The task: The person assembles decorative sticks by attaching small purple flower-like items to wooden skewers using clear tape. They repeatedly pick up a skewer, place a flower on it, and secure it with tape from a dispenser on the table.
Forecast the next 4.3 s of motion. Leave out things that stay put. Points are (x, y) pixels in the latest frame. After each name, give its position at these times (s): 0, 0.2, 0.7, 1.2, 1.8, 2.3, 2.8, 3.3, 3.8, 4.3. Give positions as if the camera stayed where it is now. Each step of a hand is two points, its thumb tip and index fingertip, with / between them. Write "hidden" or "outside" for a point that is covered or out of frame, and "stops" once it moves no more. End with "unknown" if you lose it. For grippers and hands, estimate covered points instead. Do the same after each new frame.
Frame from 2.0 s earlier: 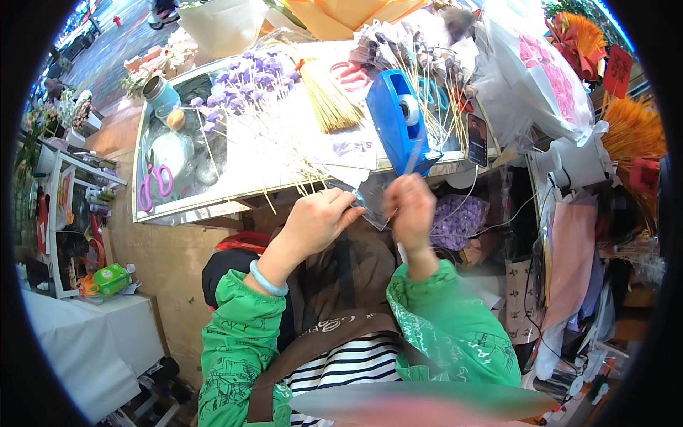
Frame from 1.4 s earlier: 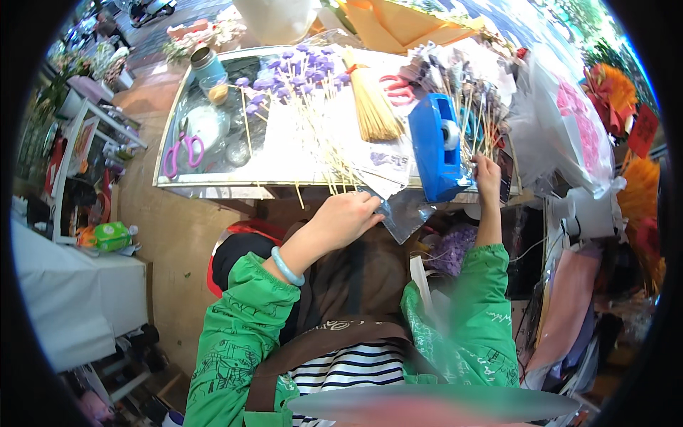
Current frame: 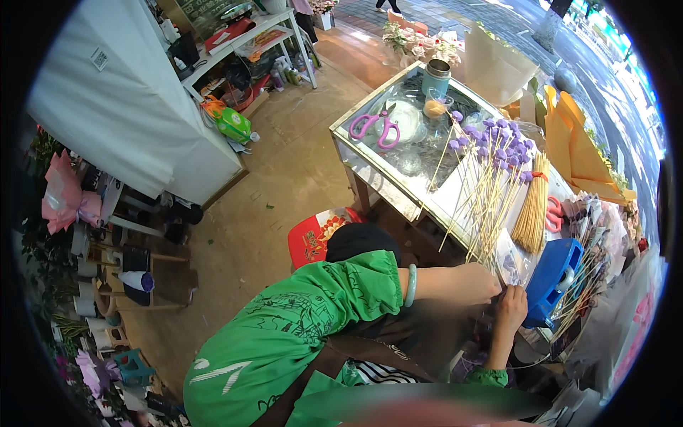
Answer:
purple five-yuan banknote: (511, 265) (513, 265) (511, 274) (501, 271) (510, 261) (518, 263) (513, 279) (503, 265) (510, 293) (508, 272)
left hand: (486, 304)/(484, 292) (486, 304)/(483, 292) (514, 283)/(511, 288) (508, 278)/(520, 264) (504, 260)/(507, 253) (508, 251)/(503, 258) (509, 259)/(506, 268) (502, 261)/(511, 246) (493, 288)/(510, 282) (486, 268)/(504, 260)
right hand: (507, 292)/(509, 293) (510, 294)/(512, 296) (507, 311)/(509, 305) (507, 315)/(516, 299) (509, 297)/(505, 291) (514, 297)/(523, 292) (518, 297)/(522, 292) (498, 302)/(512, 290) (505, 295)/(510, 288) (514, 274)/(508, 261)

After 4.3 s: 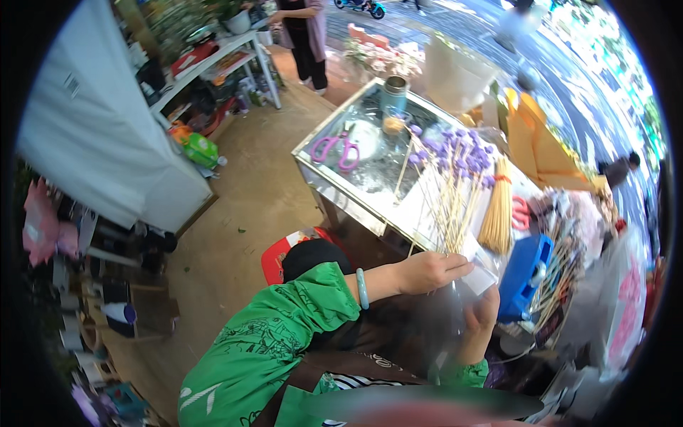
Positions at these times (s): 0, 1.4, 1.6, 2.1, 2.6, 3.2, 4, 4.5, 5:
purple five-yuan banknote: (477, 275) (471, 256) (468, 259) (473, 261) (472, 259) (477, 265) (479, 260) (475, 256) (452, 243)
left hand: (453, 274)/(471, 265) (454, 253)/(458, 249) (452, 254)/(456, 249) (455, 265)/(463, 253) (455, 256)/(464, 251) (455, 263)/(477, 257) (453, 274)/(473, 268) (460, 261)/(465, 262) (434, 233)/(437, 240)
right hand: (485, 276)/(477, 264) (476, 261)/(473, 254) (478, 261)/(477, 255) (485, 260)/(482, 257) (482, 260)/(476, 257) (490, 263)/(487, 255) (478, 260)/(475, 261) (473, 258)/(473, 260) (464, 241)/(461, 246)

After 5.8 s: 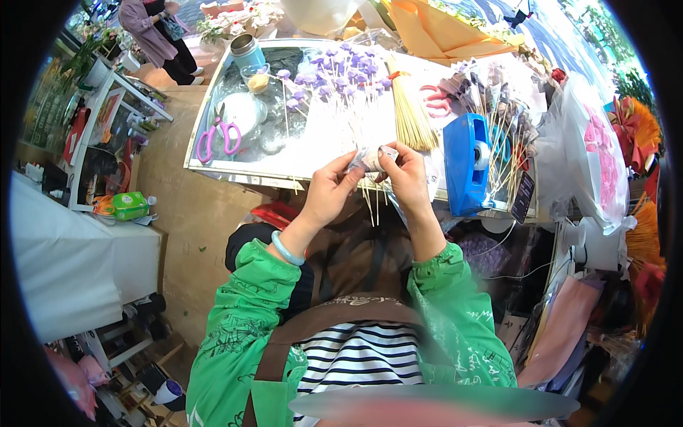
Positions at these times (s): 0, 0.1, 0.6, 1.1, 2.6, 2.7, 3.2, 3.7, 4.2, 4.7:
purple five-yuan banknote: (371, 160) (376, 160) (373, 157) (359, 154) (363, 149) (375, 154) (379, 150) (401, 165) (410, 171) (397, 106)
skewer with purple flower: hidden hidden hidden hidden (403, 132) (419, 150) (387, 175) (382, 187) (388, 194) (378, 132)
left hand: (358, 168)/(363, 157) (362, 170)/(364, 153) (361, 172)/(363, 151) (348, 167)/(352, 180) (349, 163)/(355, 158) (358, 165)/(364, 159) (366, 164)/(368, 151) (384, 182)/(388, 168) (394, 201)/(395, 188) (387, 122)/(387, 121)
right hand: (377, 153)/(374, 154) (378, 153)/(375, 154) (367, 167)/(377, 168) (356, 160)/(363, 156) (430, 108)/(434, 88) (424, 110)/(423, 91) (391, 144)/(389, 143) (382, 182)/(375, 158) (394, 187)/(377, 186) (405, 260)/(397, 248)

